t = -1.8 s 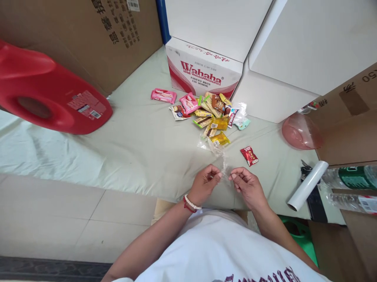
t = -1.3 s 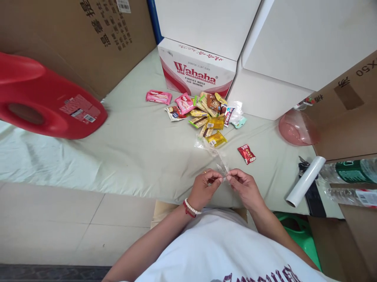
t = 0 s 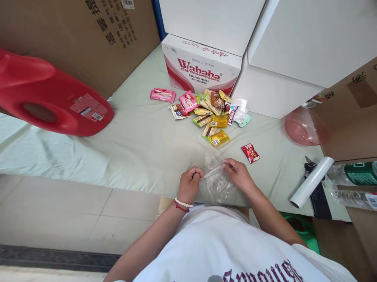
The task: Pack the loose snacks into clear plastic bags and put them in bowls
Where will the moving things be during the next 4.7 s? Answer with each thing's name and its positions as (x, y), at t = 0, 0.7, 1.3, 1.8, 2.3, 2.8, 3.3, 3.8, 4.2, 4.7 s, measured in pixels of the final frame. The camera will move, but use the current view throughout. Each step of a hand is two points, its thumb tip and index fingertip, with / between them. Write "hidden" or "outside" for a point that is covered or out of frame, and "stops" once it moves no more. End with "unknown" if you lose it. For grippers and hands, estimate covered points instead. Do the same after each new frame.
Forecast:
clear plastic bag: (217, 174) (222, 164) (213, 175) (212, 176) (214, 175) (221, 171) (218, 172) (218, 172) (210, 171) (212, 160)
yellow snack packet: (219, 139) (219, 139) (219, 139) (219, 139) (219, 139) (219, 139) (219, 140) (228, 147) (211, 158) (211, 158)
left hand: (198, 175)/(201, 178) (210, 158)/(204, 149) (191, 158)/(190, 165) (179, 165)/(176, 156) (201, 166)/(204, 155) (206, 168)/(202, 150) (206, 179)/(203, 157) (203, 160)/(203, 146) (188, 203)/(191, 181) (185, 165)/(191, 158)
right hand: (222, 165)/(221, 166) (238, 161)/(235, 163) (239, 181)/(238, 169) (237, 161)/(235, 155) (230, 167)/(230, 164) (251, 152)/(250, 156) (224, 144)/(213, 136) (227, 155)/(225, 141) (227, 189)/(221, 174) (240, 162)/(238, 164)

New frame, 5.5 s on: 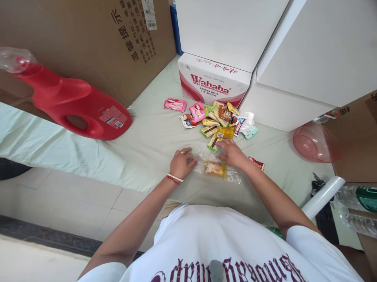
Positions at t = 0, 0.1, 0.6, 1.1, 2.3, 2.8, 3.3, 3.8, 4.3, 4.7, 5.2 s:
clear plastic bag: (217, 166) (216, 166) (217, 166) (215, 167) (221, 167) (213, 175) (215, 179) (285, 164) (273, 157) stops
yellow snack packet: (216, 169) (216, 169) (216, 169) (212, 167) (221, 167) (214, 175) (216, 178) (285, 164) (273, 157) stops
pink translucent bowl: (315, 143) (315, 143) (315, 143) (315, 143) (315, 143) (318, 142) (286, 153) (279, 155) stops
clear plastic bag: hidden hidden hidden hidden hidden hidden hidden hidden hidden (249, 124) (229, 172)
left hand: (197, 159)/(194, 160) (199, 159)/(194, 150) (198, 157)/(196, 156) (193, 158)/(192, 159) (214, 169)/(209, 166) (220, 177)/(210, 173) (220, 180)/(213, 176) (231, 181)/(230, 168) (176, 180)/(176, 178) (174, 179)/(176, 178) (197, 181)/(198, 178)
right hand: (219, 155)/(216, 146) (213, 154)/(212, 150) (210, 155)/(211, 149) (208, 176)/(199, 170) (229, 169)/(225, 165) (285, 151)/(296, 142) (279, 174)/(279, 165) (285, 168)/(285, 161) (276, 132)/(272, 132) (257, 118)/(255, 119) (224, 180)/(224, 177)

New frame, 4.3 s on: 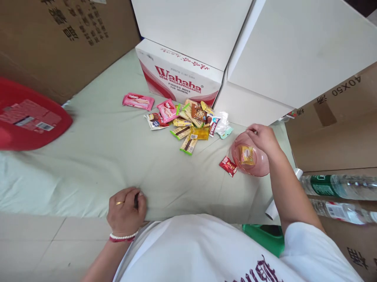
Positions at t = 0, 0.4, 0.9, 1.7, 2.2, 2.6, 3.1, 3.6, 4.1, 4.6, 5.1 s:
clear plastic bag: hidden (224, 125) (202, 179) (203, 204) (195, 190) (182, 185) (188, 193) (183, 183) (179, 182) (176, 170) (197, 183)
left hand: (140, 194)/(140, 192) (138, 194)/(140, 192) (165, 193)/(168, 189) (184, 225)/(188, 228) (191, 194)/(193, 194) (165, 184)/(166, 183) (169, 183)/(167, 183) (152, 177)/(159, 178) (141, 184)/(145, 190) (179, 181)/(178, 184) (175, 180)/(173, 185)
right hand: (248, 132)/(245, 132) (231, 118)/(229, 119) (197, 189)/(198, 184) (213, 197)/(213, 191) (199, 188)/(200, 187) (196, 183)/(196, 185) (206, 187)/(207, 186) (205, 198)/(204, 192) (180, 176)/(184, 177) (186, 180)/(184, 181) (197, 173)/(199, 175)

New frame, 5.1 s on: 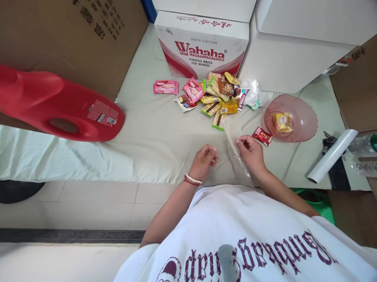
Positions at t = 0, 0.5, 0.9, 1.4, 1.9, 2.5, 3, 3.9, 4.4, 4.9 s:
clear plastic bag: (237, 150) (237, 154) (222, 143) (222, 138) (229, 138) (228, 154) (233, 166) (221, 143) (219, 141) (214, 156)
left hand: (219, 148)/(215, 154) (210, 147)/(208, 152) (216, 147)/(216, 151) (206, 143)/(208, 147) (216, 150)/(209, 144) (208, 155)/(203, 154) (210, 149)/(214, 149) (190, 139)/(192, 145) (204, 154)/(206, 141) (198, 170)/(201, 155)
right hand: (236, 141)/(236, 144) (235, 138)/(238, 140) (227, 140)/(231, 142) (239, 138)/(241, 137) (214, 153)/(213, 155) (250, 161)/(249, 162) (244, 161)/(240, 158) (241, 132)/(241, 134) (221, 159)/(217, 153) (240, 122)/(235, 112)

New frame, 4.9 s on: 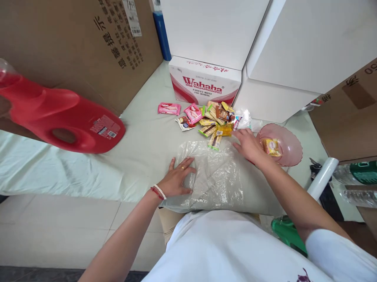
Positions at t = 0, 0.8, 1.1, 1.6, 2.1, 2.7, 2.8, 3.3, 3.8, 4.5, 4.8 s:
clear plastic bag: (211, 175) (211, 175) (206, 171) (207, 164) (212, 163) (212, 162) (212, 163) (203, 167) (213, 169) (211, 168) (243, 158)
yellow snack packet: (224, 130) (207, 171) (210, 169) (210, 169) (210, 169) (210, 169) (210, 169) (205, 167) (212, 169) (211, 167) (243, 158)
left hand: (191, 190)/(195, 174) (178, 193)/(189, 178) (181, 202)/(184, 194) (189, 179)/(187, 173) (187, 153)/(181, 149) (189, 158)/(186, 157) (189, 158)/(185, 159) (183, 156)/(183, 157) (209, 169)/(213, 168) (217, 181)/(215, 164) (202, 187)/(196, 171)
right hand: (233, 144)/(230, 135) (215, 188)/(209, 171) (233, 196)/(228, 197) (226, 163)/(229, 166) (219, 147)/(219, 145) (210, 148)/(211, 148) (211, 147)/(211, 147) (208, 177)/(200, 171) (222, 167)/(219, 163) (211, 169)/(207, 165) (248, 161)/(247, 152)

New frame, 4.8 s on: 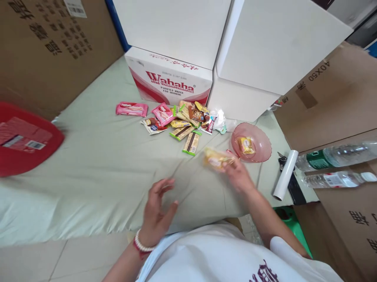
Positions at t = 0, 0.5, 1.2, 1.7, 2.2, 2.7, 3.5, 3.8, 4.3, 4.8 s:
pink translucent bowl: (252, 143) (252, 143) (256, 149) (261, 132) stops
clear plastic bag: (217, 160) (241, 145) hidden hidden (254, 133) stops
yellow snack packet: (217, 160) (241, 145) hidden hidden (254, 133) stops
clear plastic bag: (231, 125) (231, 125) (231, 125) (231, 125) (227, 139) (191, 179) (202, 176) (201, 176) (205, 194) (210, 183)
left hand: (175, 199)/(167, 181) (146, 211)/(137, 201) (144, 209)/(142, 206) (145, 208)/(146, 206) (164, 209)/(166, 206) (191, 179)/(194, 179) (188, 199)/(195, 195) (192, 187)/(191, 188) (184, 178)/(183, 180) (204, 171)/(203, 167)
right hand: (223, 162)/(222, 153) (240, 136)/(239, 138) (239, 155)/(237, 146) (242, 131)/(241, 128) (227, 141)/(224, 141) (208, 173)/(209, 174) (214, 165)/(215, 165) (212, 168)/(212, 167) (224, 169)/(222, 170) (217, 165)/(216, 167)

